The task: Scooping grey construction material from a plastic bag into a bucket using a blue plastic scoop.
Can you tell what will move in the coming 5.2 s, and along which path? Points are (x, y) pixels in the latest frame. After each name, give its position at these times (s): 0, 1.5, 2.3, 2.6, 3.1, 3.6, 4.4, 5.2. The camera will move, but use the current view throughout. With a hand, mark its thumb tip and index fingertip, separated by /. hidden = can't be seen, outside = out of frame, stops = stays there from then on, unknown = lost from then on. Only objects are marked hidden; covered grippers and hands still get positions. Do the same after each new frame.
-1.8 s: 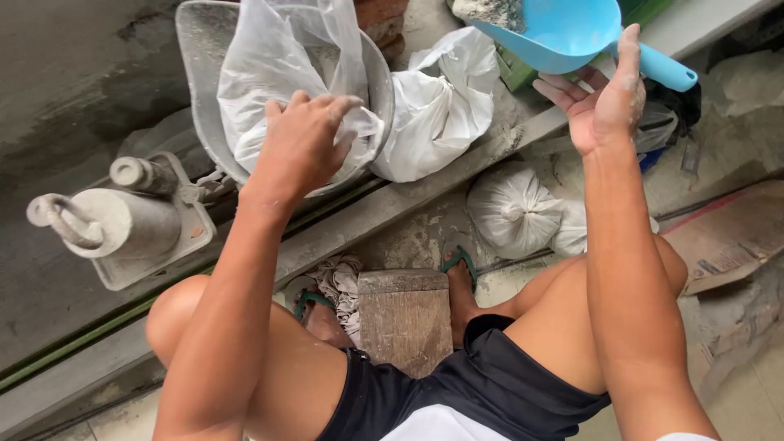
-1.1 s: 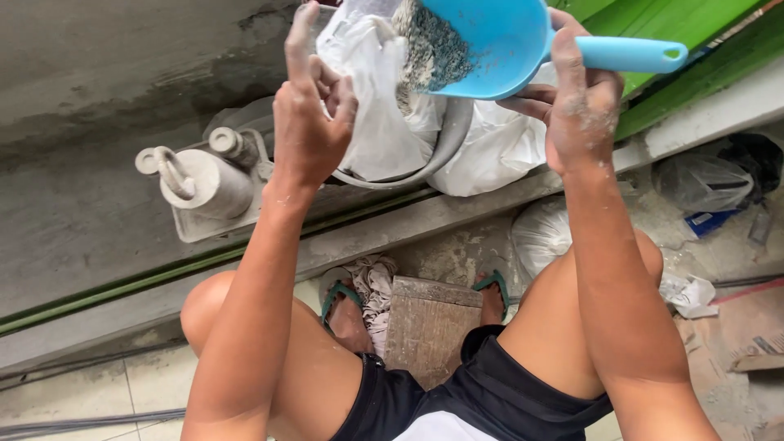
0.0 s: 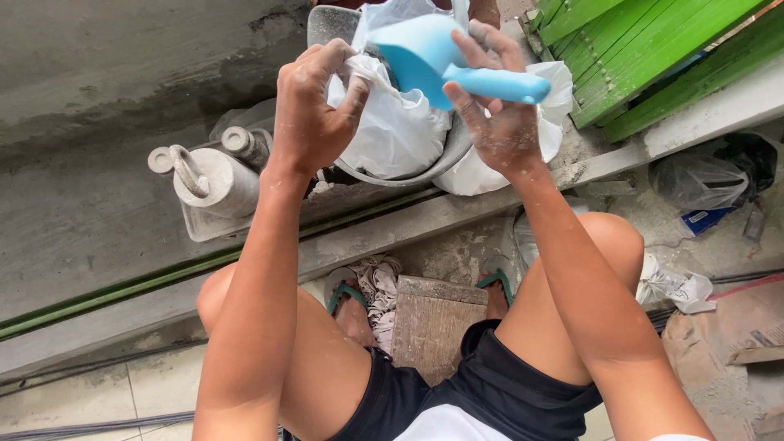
blue plastic scoop: (441, 61) hidden (541, 102) (528, 102) (527, 110) (523, 124) (511, 133) (503, 137)
translucent plastic bag with handles: (392, 120) (388, 91) stops
white plastic bag of grey powder: (514, 135) (514, 135) (525, 116) (532, 98) (542, 74) (532, 65) (538, 90) (533, 87)
left hand: (362, 74)/(358, 78) (515, 124)/(541, 105) (520, 151)/(517, 128) (503, 126)/(514, 112) (516, 125)/(532, 100) (513, 138)/(523, 96) (514, 147)/(527, 102) (505, 144)/(510, 113)

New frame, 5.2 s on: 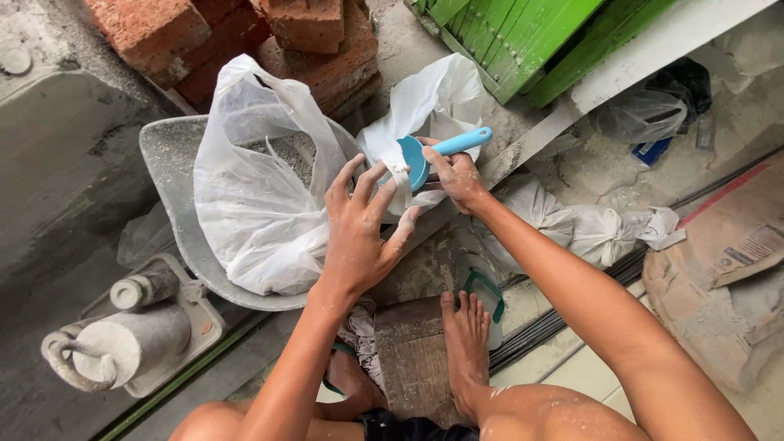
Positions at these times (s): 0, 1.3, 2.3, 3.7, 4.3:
blue plastic scoop: (423, 156) (450, 57) (248, 188) (323, 153) (371, 114)
translucent plastic bag with handles: (267, 190) (270, 203) (220, 234) (244, 230) (249, 211)
white plastic bag of grey powder: (423, 129) (403, 179) stops
left hand: (412, 209)/(405, 172) (194, 225)/(195, 227) (82, 293)/(112, 285) (184, 230)/(204, 255) (50, 197)/(59, 193)
right hand: (425, 146)/(420, 137) (513, 29)/(478, 22) (272, 213)/(207, 171) (335, 133)/(318, 109) (410, 96)/(386, 66)

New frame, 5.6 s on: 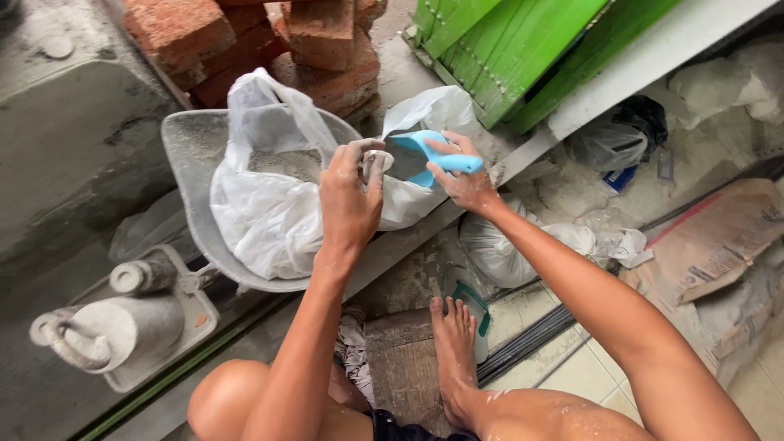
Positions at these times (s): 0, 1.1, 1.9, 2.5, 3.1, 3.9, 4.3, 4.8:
blue plastic scoop: (429, 152) (313, 141) (308, 173) (316, 182) (343, 171) (471, 99) (538, 115) (451, 147)
translucent plastic bag with handles: (272, 190) (280, 216) (244, 212) (274, 204) (264, 200) (272, 196) stops
white plastic bag of grey powder: (419, 159) (397, 136) (397, 136) (397, 136) (397, 136) (397, 136) (397, 136) (419, 147)
left hand: (379, 159)/(382, 145) (246, 230)/(224, 202) (205, 223)/(231, 237) (261, 220)/(256, 214) (206, 182)/(212, 164) (193, 114)/(174, 112) (418, 167)/(386, 136) (387, 176)/(381, 193)
right hand: (432, 162)/(431, 138) (332, 142)/(309, 100) (327, 177)/(305, 149) (335, 178)/(320, 148) (373, 157)/(359, 136) (539, 106)/(514, 73) (591, 118)/(570, 91) (465, 144)/(465, 123)

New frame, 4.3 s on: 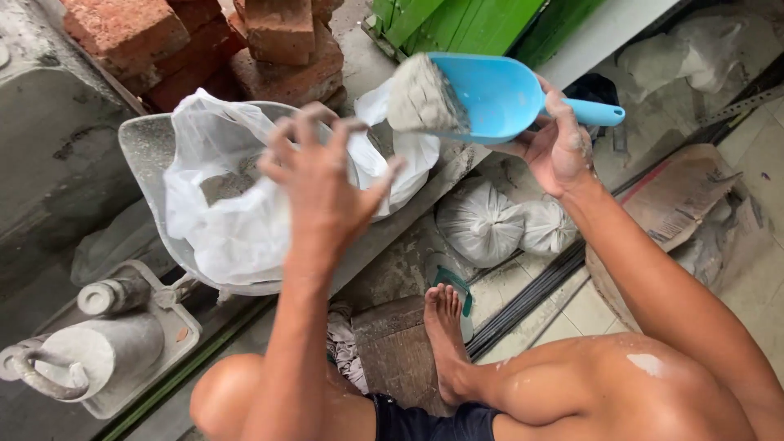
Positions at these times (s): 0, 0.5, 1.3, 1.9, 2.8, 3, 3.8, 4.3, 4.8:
blue plastic scoop: (500, 98) (419, 135) (398, 47) (280, 170) (286, 179) (291, 168) (425, 76) (494, 106) (411, 136)
translucent plastic bag with handles: (230, 194) (230, 194) (230, 194) (260, 232) (239, 229) (246, 233) (252, 194) stops
white plastic bag of grey powder: (394, 153) (388, 137) (353, 187) (353, 187) (353, 187) (353, 187) (353, 187) (393, 138) (395, 139)
left hand: (389, 159)/(354, 130) (359, 169)/(355, 187) (212, 206)/(205, 178) (249, 250)/(251, 233) (278, 241)/(278, 220) (201, 244)/(209, 210) (297, 168)/(294, 153) (396, 181)/(369, 164) (364, 165)/(367, 179)
right hand: (549, 99)/(527, 73) (432, 132)/(431, 111) (450, 40)/outside (304, 186)/(276, 147) (292, 175)/(283, 149) (319, 159)/(306, 131) (493, 81)/(471, 45) (545, 99)/(532, 93) (429, 139)/(431, 110)

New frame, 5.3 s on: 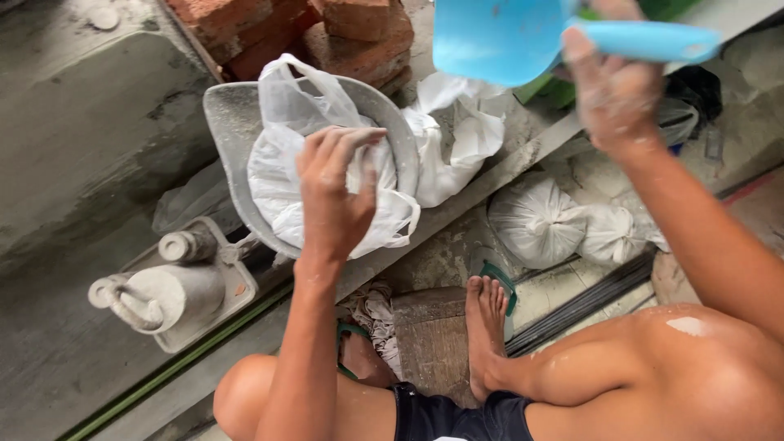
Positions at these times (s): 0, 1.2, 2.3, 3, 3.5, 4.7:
blue plastic scoop: (527, 37) (372, 131) (357, 129) (339, 148) (355, 168) (356, 174)
translucent plastic bag with handles: (312, 165) (320, 182) (311, 183) (298, 187) (305, 172) (323, 190)
left hand: (371, 160)/(384, 135) (376, 213)/(371, 191) (398, 212)/(386, 206) (337, 199)/(343, 200) (344, 224)/(337, 202) (316, 120)/(319, 83)
right hand: (566, 34)/outside (400, 139)/(390, 79) (389, 133)/(379, 75) (362, 180)/(341, 151) (372, 187)/(348, 162) (366, 201)/(332, 178)

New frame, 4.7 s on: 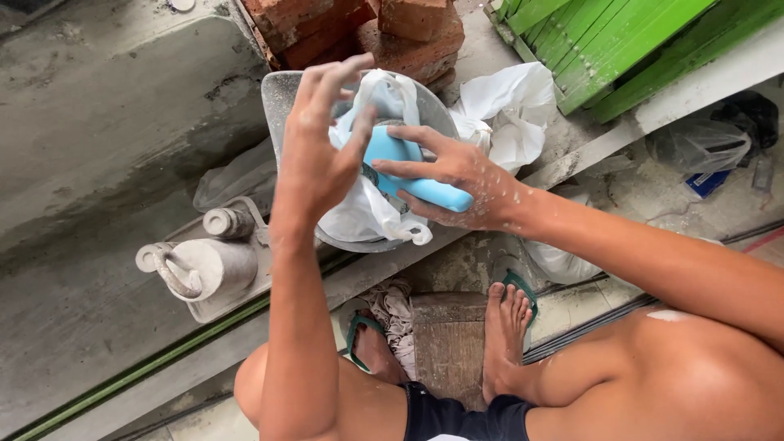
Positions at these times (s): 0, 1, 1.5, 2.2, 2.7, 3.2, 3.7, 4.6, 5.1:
blue plastic scoop: (398, 165) (391, 162) (394, 166) (421, 134) (555, 74) (603, 113) (507, 124) (501, 26) (450, 69)
translucent plastic bag with handles: (365, 178) (358, 169) (363, 165) (363, 167) (382, 154) (361, 154) (361, 154) (370, 155) (377, 169)
white plastic bag of grey powder: (505, 116) (505, 116) (505, 116) (505, 116) (505, 116) (510, 137) (506, 129) (488, 157) (488, 157)
left hand: (369, 109)/(375, 73) (317, 209)/(313, 191) (333, 204)/(327, 191) (307, 155)/(306, 157) (357, 96)/(355, 92) (500, 148)/(455, 135) (471, 144)/(472, 156) (405, 159)/(359, 155) (411, 182)/(364, 151)
right hand: (405, 193)/(376, 167) (417, 155)/(405, 138) (414, 154)/(399, 132) (480, 112)/(453, 100) (660, 69)/(614, 48) (684, 106)/(654, 101) (526, 128)/(530, 106) (579, 16)/outside (524, 67)/outside

